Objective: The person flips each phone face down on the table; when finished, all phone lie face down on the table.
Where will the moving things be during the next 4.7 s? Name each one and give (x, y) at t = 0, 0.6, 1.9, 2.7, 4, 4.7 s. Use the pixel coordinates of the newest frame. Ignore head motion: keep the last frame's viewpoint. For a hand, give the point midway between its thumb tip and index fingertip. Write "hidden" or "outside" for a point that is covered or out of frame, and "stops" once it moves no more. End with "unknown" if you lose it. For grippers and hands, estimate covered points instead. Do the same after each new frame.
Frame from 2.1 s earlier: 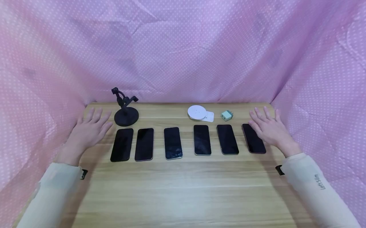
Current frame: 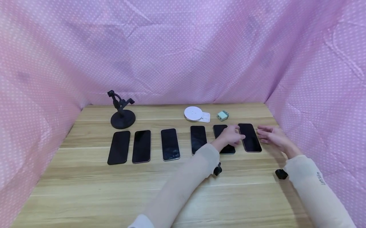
right hand: (259, 129) (254, 132) (255, 131) (249, 128) (250, 133) (254, 134)

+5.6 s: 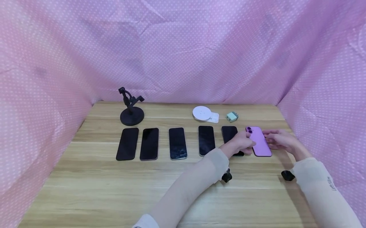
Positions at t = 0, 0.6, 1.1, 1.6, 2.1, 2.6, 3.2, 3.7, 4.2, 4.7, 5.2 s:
left hand: (254, 141) (249, 133) (236, 136) (233, 138) (233, 138) (233, 138) (234, 140) (234, 138) (232, 135) stops
right hand: (266, 135) (262, 128) (245, 133) (242, 136) (242, 133) (243, 134) (242, 133) (241, 132) (237, 134) (233, 136) (235, 136)

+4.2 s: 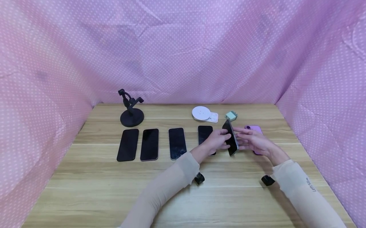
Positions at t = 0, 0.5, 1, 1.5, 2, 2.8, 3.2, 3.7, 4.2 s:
left hand: (231, 134) (229, 133) (230, 135) (227, 136) (228, 139) (230, 139) (231, 138) (209, 133) (200, 140)
right hand: (235, 132) (232, 135) (234, 135) (238, 134) (240, 133) (240, 133) (241, 130) (225, 131) (220, 135)

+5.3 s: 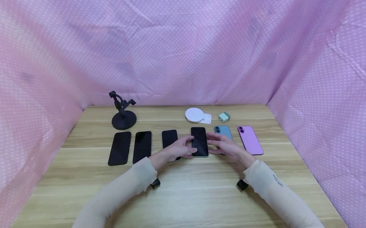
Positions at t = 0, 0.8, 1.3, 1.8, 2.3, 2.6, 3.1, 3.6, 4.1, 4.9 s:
left hand: (195, 144) (195, 143) (195, 143) (198, 140) (197, 135) (195, 135) (192, 135) (189, 138) (191, 141) (190, 142)
right hand: (207, 138) (207, 136) (210, 134) (207, 134) (202, 137) (199, 140) (198, 142) (202, 140) (205, 137) (205, 136)

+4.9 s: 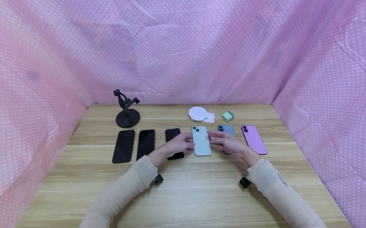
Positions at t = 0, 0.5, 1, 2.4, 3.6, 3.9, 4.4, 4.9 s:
left hand: (193, 141) (177, 140) (168, 141) (169, 142) (172, 136) (169, 135) (166, 136) (164, 140)
right hand: (208, 136) (197, 136) (189, 136) (184, 137) (177, 141) (176, 142) (178, 140) (181, 138)

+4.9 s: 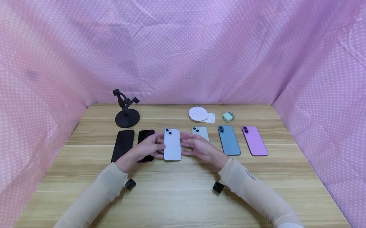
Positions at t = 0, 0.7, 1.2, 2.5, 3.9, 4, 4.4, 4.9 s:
left hand: (164, 140) (167, 143) (166, 142) (138, 141) (146, 140) (147, 139) (147, 137) (146, 136)
right hand: (181, 139) (181, 138) (181, 137) (152, 140) (156, 136) (155, 136) (151, 140) (150, 143)

